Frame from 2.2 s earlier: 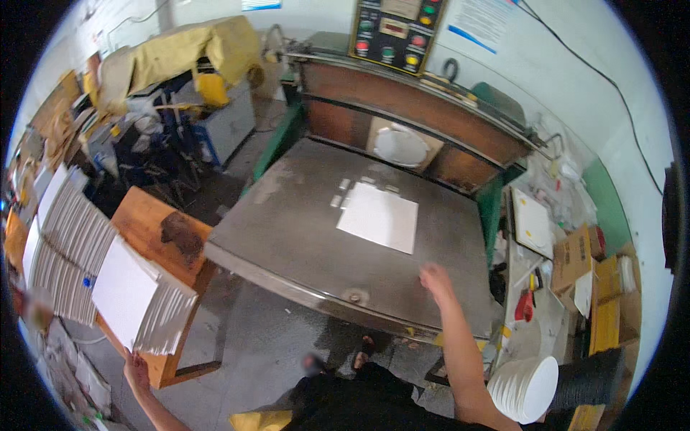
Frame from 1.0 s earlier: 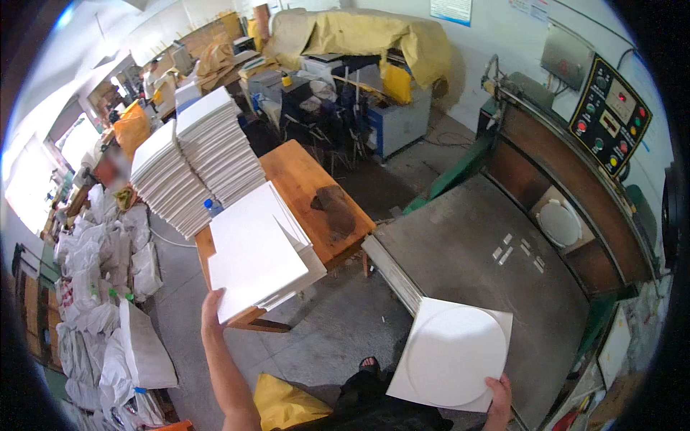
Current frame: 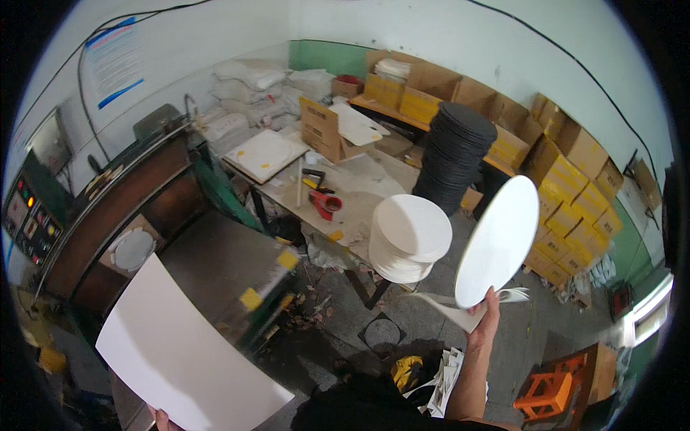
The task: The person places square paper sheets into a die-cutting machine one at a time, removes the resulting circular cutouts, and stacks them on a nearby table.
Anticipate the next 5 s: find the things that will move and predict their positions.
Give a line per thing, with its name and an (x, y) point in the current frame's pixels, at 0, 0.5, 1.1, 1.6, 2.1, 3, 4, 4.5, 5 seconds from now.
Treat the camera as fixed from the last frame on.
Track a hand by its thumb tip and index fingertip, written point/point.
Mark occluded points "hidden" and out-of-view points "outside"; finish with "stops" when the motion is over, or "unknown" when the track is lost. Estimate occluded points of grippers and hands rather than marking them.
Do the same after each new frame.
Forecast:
white paper sheet (cut to a disc): (497, 241) (435, 217) (415, 221) stops
white paper sheet (cut to a disc): (183, 356) (214, 304) (213, 342) (233, 339) (275, 326) (171, 312) (166, 317) stops
white paper offcut frame: (458, 310) (454, 266) (441, 255) (487, 339) hidden hidden hidden hidden hidden
left hand: (154, 404)/(147, 383) (196, 359)/(192, 338) (198, 398)/(195, 381) (211, 383)/(206, 359) (263, 382)/(257, 365) outside/(228, 430) outside unknown
right hand: (488, 288)/(482, 284) (452, 246)/(453, 248) (445, 238)/(442, 246) (506, 333)/(504, 334) (378, 381)/(376, 369) (202, 301)/(201, 297) (192, 287)/(192, 283) outside outside

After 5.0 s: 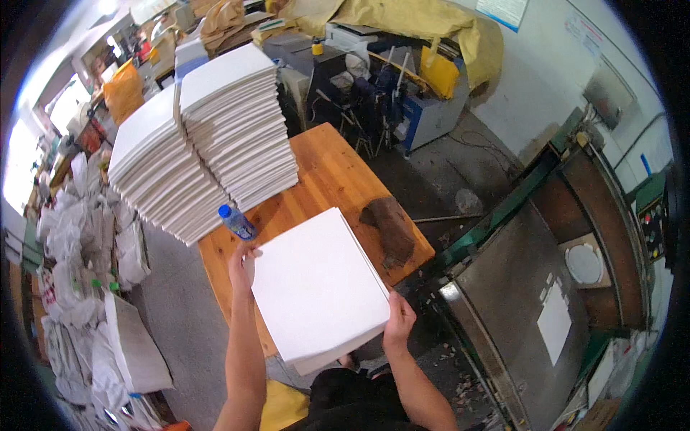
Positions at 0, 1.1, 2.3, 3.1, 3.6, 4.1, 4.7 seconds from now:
white paper sheet (cut to a disc): (554, 321) hidden hidden (560, 325) (583, 329) (570, 401) (563, 424)
white paper sheet (cut to a disc): (318, 282) (305, 290) (292, 318) (492, 377) (534, 368) (554, 322) (556, 323)
left hand: (239, 246)/(253, 246) (250, 256)/(270, 253) (248, 347)/(247, 338) (464, 388)/(454, 372) (512, 384)/(510, 375) (535, 340)/(530, 336) (558, 341)/(562, 330)
right hand: (395, 294)/(385, 289) (379, 307)/(355, 302) (432, 375)/(430, 378) (556, 349)/(554, 350) (569, 347)/(568, 341) (547, 430)/(547, 425) outside

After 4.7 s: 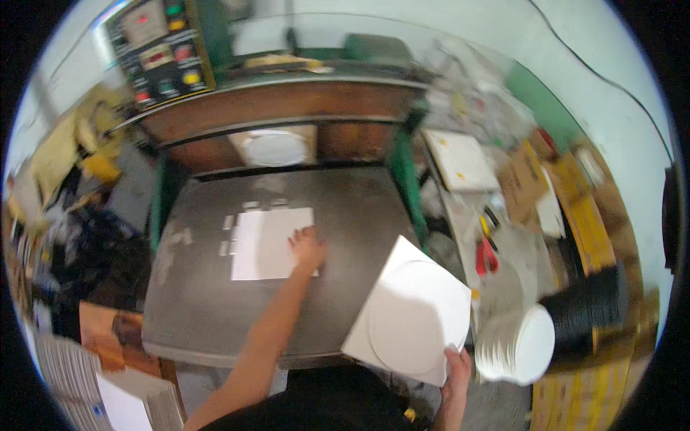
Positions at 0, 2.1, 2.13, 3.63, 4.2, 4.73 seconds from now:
white paper sheet (cut to a disc): (413, 315) hidden hidden (530, 325) stops
white paper sheet (cut to a disc): (274, 244) hidden hidden (268, 232) (294, 211) (419, 299)
white paper sheet (cut to a disc): (122, 404) (122, 404) (122, 404) (258, 372) (278, 296) (271, 246)
left hand: (313, 241)/(306, 228) (224, 405)/(225, 401) (204, 422)/(205, 420) (236, 412)/(230, 395) (274, 331)/(276, 322) (304, 271)/(290, 259)
right hand: (449, 349)/(448, 338) (419, 366)/(416, 370) (414, 363)/(412, 366) (316, 230)/(322, 231) (337, 219)/(331, 217) (457, 313)/(459, 300)

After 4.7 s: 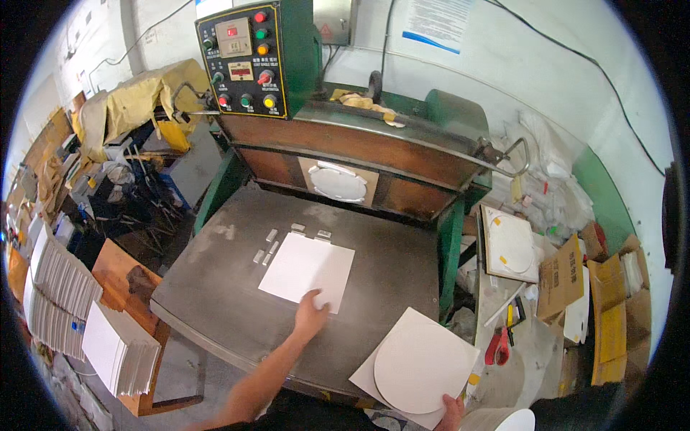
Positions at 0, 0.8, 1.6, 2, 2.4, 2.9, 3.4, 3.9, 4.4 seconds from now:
white paper sheet (cut to a disc): (418, 369) outside outside outside stops
white paper sheet (cut to a disc): (102, 346) (102, 346) (102, 346) (102, 346) (102, 346) (112, 344) (112, 385) (143, 300) (253, 375)
left hand: (328, 304)/(320, 288) (382, 407)/(395, 401) outside/(493, 429) (425, 420)/(427, 414) (162, 381)/(161, 377) (111, 379)/(113, 379) (121, 416)/(122, 409) (118, 342)/(117, 324) (226, 391)/(231, 378)
right hand: (449, 394)/(457, 382) outside outside outside (381, 422)/(379, 421) (336, 399)/(337, 400) (357, 414)/(358, 419) (300, 412)/(303, 404) (352, 285)/(355, 287)

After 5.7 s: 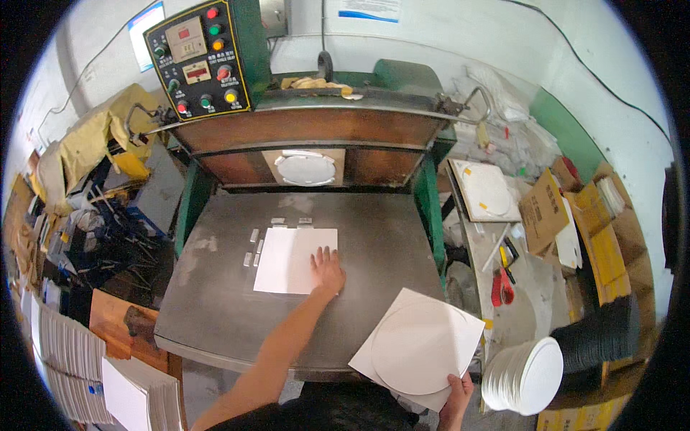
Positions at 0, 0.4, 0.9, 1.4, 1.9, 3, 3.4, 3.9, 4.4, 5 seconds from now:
white paper sheet (cut to a disc): (420, 347) (435, 379) (453, 414) (512, 422) (552, 382) hidden hidden (542, 369) stops
white paper sheet (cut to a disc): (296, 260) (300, 257) (300, 257) (300, 257) (300, 257) (300, 257) (300, 257) (300, 257) (294, 258) (408, 270)
white paper sheet: (124, 398) hidden hidden hidden hidden (131, 400) (147, 419) (135, 382) (289, 380) (291, 263)
white paper offcut frame: hidden hidden (405, 394) outside outside hidden hidden hidden hidden hidden
left hand: (341, 269)/(331, 250) (373, 293)/(373, 287) (414, 381)/(418, 371) (477, 394)/(483, 388) (526, 358)/(524, 352) outside outside (151, 428)/(149, 416) (271, 409)/(271, 398) (291, 287)/(293, 282)
right hand: (452, 379)/(455, 365) (450, 419)/(452, 407) outside outside outside (387, 375)/(387, 374) (376, 388)/(378, 389) (354, 305)/(346, 300) (324, 254)/(323, 255) (447, 294)/(440, 283)

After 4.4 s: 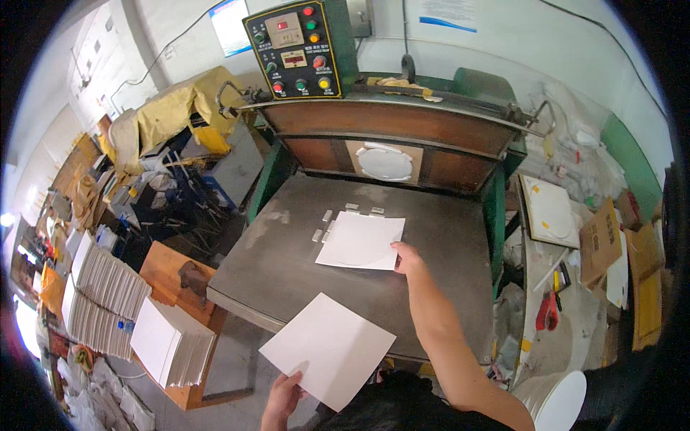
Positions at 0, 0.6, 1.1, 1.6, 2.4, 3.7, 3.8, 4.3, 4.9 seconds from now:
white paper sheet (cut to a disc): (362, 240) (464, 268) (468, 342) (466, 377) (560, 407) hidden hidden hidden (566, 401)
white paper sheet: (328, 349) (360, 244) (364, 241) (370, 235) stops
white paper sheet: (154, 340) (154, 340) (154, 340) hidden hidden (151, 343) (151, 350) (157, 385) (190, 313)
white paper offcut frame: hidden hidden hidden (401, 381) outside hidden hidden hidden hidden
left hand: (299, 374)/(303, 365) (353, 268)/(356, 264) (405, 260)/(397, 238) (441, 308)/(444, 321) (551, 404)/(550, 400) (167, 377)/(164, 376) (164, 380)/(164, 379) (177, 410)/(182, 403) (185, 343)/(194, 333)
right hand: (391, 243)/(390, 245) (497, 300)/(492, 290) (493, 384)/(496, 376) (466, 421)/(470, 411) outside (412, 379)/(410, 381) (404, 376)/(403, 378) (407, 397)/(408, 401) (382, 314)/(372, 314)

